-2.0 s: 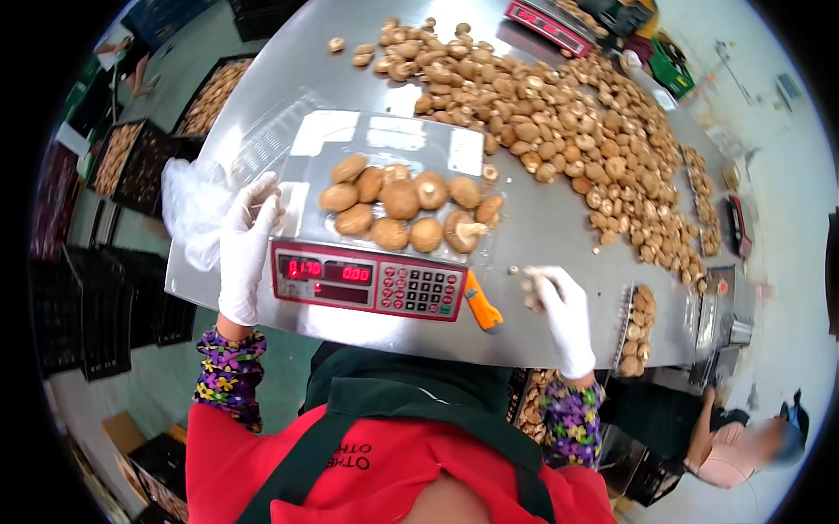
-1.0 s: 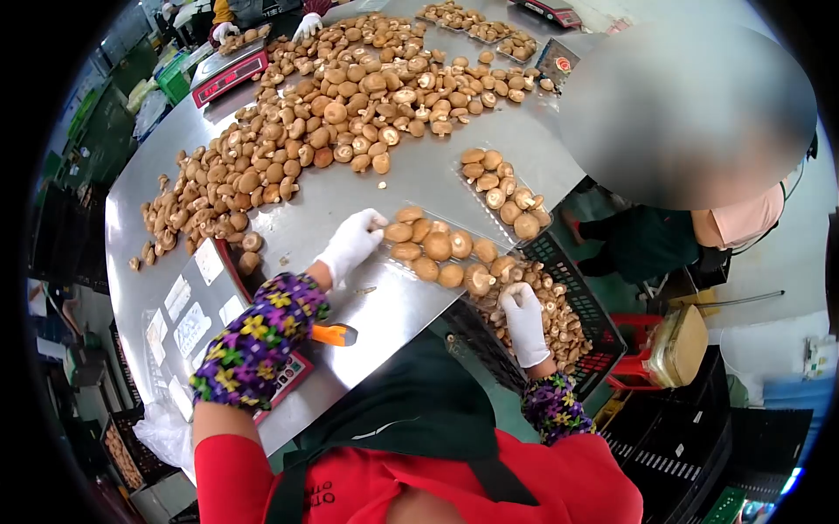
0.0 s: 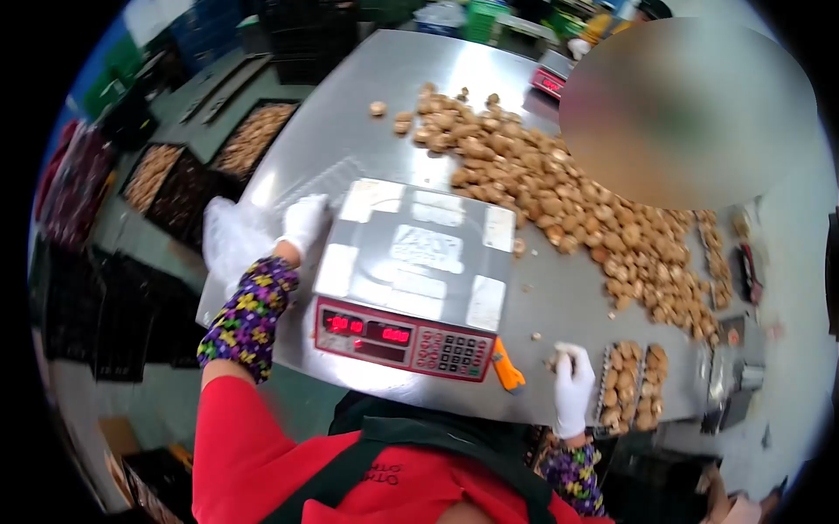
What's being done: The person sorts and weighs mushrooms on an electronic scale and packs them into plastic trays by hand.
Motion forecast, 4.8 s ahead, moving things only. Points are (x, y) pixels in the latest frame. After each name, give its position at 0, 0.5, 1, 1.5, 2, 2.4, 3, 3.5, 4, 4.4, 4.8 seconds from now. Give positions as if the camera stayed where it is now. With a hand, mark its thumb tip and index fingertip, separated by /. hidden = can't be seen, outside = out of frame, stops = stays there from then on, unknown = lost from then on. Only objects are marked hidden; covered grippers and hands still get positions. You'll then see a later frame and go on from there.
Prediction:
clear plastic tray: (312, 191) (436, 263) (441, 276) stops
pair of brown mushrooms: hidden hidden hidden (536, 179) (445, 250) (435, 272) (427, 271) stops
handful of brown mushrooms: hidden hidden (564, 205) (557, 222) (521, 199) (524, 198) (548, 195) (471, 279) stops
handful of brown mushrooms: hidden hidden hidden hidden hidden hidden hidden (468, 179) (451, 156) (397, 251) (391, 265)
left hand: (328, 209)/(324, 207) (389, 282)/(400, 269) (522, 165)/(529, 158) (539, 193)/(536, 170) (458, 278)/(480, 241) (431, 280)/(447, 236) (478, 176)/(484, 156) (475, 178)/(480, 166) (469, 153)/(467, 151) (402, 276)/(411, 238) (417, 291)/(406, 234)
right hand: (564, 355)/(559, 350) (562, 220)/(563, 212) (577, 199)/(573, 189) (560, 212)/(558, 210) (519, 203)/(528, 191) (522, 205)/(528, 187) (541, 202)/(546, 181) (478, 290)/(464, 251) (512, 294)/(520, 265) (507, 299)/(507, 274) (531, 283)/(531, 262)

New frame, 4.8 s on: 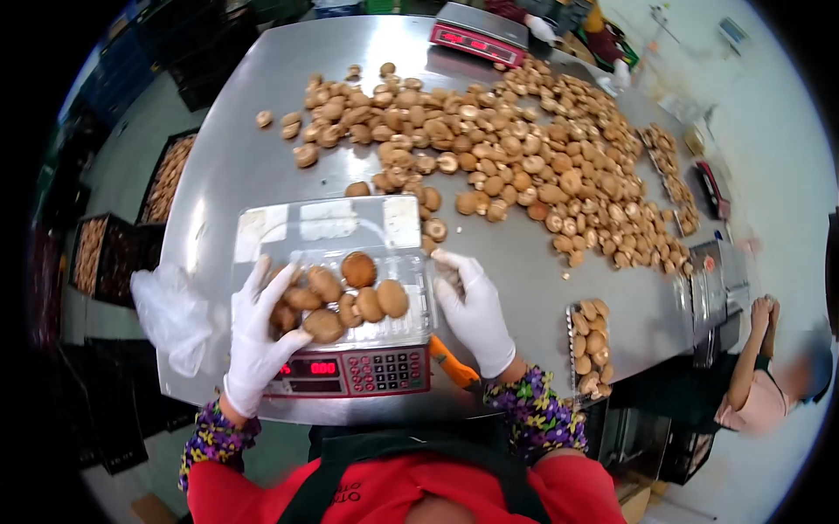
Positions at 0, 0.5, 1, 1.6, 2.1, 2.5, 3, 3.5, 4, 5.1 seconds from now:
handful of brown mushrooms: hidden hidden (509, 171) (504, 170) (309, 259) (344, 296) (308, 259) (286, 280) (284, 273) (284, 273)
handful of brown mushrooms: hidden hidden (587, 181) (593, 193) (470, 263) (408, 266) (458, 317) (364, 280) (377, 264) (371, 275)
left hand: (313, 333)/(287, 270) (412, 154)/(420, 136) (499, 189)/(513, 170) (496, 179)/(506, 163) (320, 286)/(327, 233) (341, 330)/(361, 291) (333, 288)/(329, 239) (298, 295)/(286, 254) (247, 273)/(258, 250) (270, 321)/(241, 279)
right hand: (449, 279)/(444, 255) (487, 187)/(505, 178) (584, 182)/(588, 173) (601, 176)/(590, 168) (469, 285)/(466, 241) (420, 267)/(420, 238) (469, 276)/(449, 271) (354, 292)/(352, 252) (367, 272)/(379, 247) (469, 179)/(470, 175)

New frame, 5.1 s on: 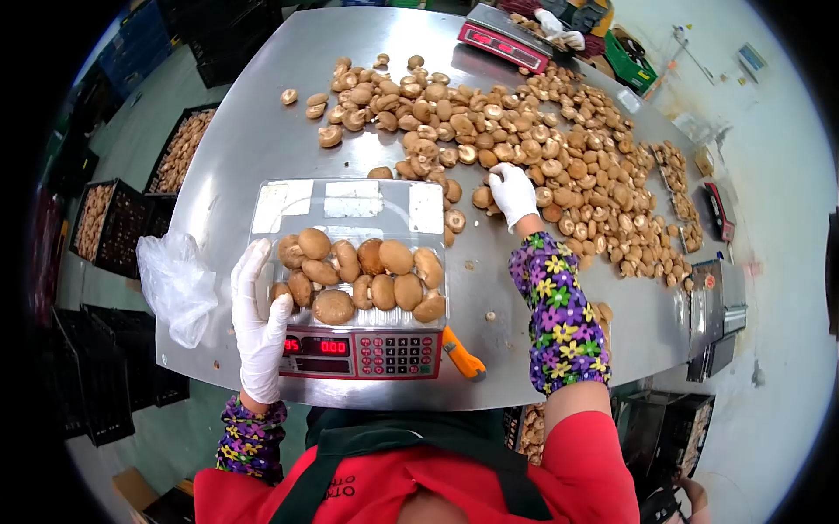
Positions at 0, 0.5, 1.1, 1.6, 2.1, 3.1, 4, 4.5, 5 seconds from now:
clear plastic tray: (357, 278) (357, 278) (357, 278) (357, 278) (357, 278) (355, 274) (528, 359) (575, 347) (629, 339)
pair of brown mushrooms: (338, 286) (338, 286) (338, 286) (338, 286) (338, 286) (338, 288) (535, 364) (587, 349) hidden
handful of brown mushrooms: (381, 282) (381, 282) (381, 282) (381, 282) (381, 282) (382, 275) (533, 378) (581, 366) hidden
handful of brown mushrooms: (305, 280) (305, 280) (305, 280) (305, 280) (305, 280) (304, 280) (529, 339) hidden hidden
handful of brown mushrooms: (305, 246) (305, 246) (305, 246) (305, 246) (305, 246) (305, 236) (541, 320) hidden hidden
handful of brown mushrooms: (397, 257) (397, 257) (397, 257) (397, 257) (419, 221) hidden hidden hidden hidden
left hand: (290, 293)/(263, 247) (283, 274)/(266, 236) (209, 283)/(202, 258) (240, 295)/(238, 274) (234, 307)/(229, 284) (261, 268)/(269, 265) (522, 300)/(518, 293) (584, 295)/(587, 283) (548, 436)/(567, 424)
right hand: (490, 176)/(491, 172) (423, 146)/(427, 132) (565, 439)/(566, 426) (526, 377)/(523, 370) (417, 239)/(420, 209) (454, 290)/(445, 288) (541, 422)/(540, 424) (578, 402)/(579, 405) (620, 384)/(616, 377)

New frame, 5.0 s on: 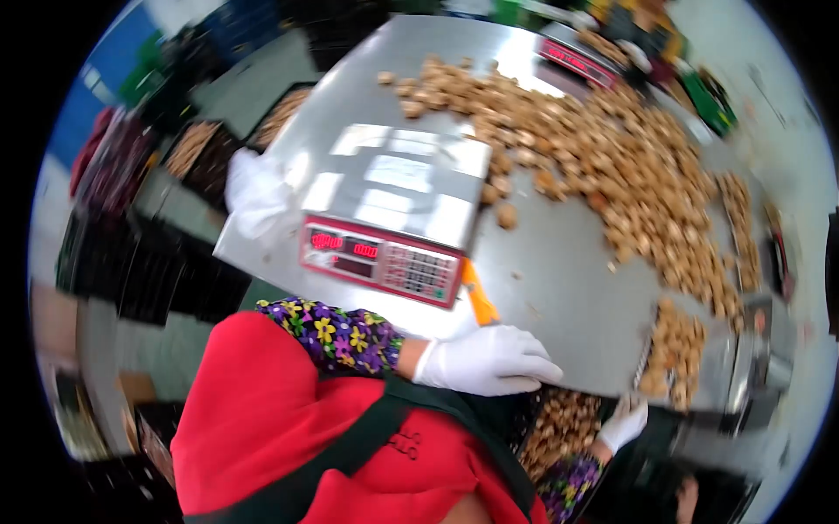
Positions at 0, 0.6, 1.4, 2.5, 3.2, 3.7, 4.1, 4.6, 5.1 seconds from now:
orange-handled knife: (478, 296) (477, 294) (510, 312) (510, 312) (553, 279) (576, 285) (564, 280) (567, 259) (529, 269)
crumpled translucent plastic bag: (258, 193) (262, 189) (356, 310) hidden hidden hidden hidden hidden hidden
left hand: (530, 381)/(554, 371) (285, 201)/(273, 186) (383, 293)/(395, 285) (227, 246)/(233, 241) (298, 249)/(277, 228) (291, 253)/(285, 228) stops
right hand: (643, 401)/(640, 393) (478, 309)/(486, 285) (388, 331)/(414, 266) (419, 310)/(409, 284) (545, 291)/(566, 276) (564, 304)/(581, 292) (557, 304)/(572, 288) (552, 285)/(572, 266) (517, 291)/(541, 271)

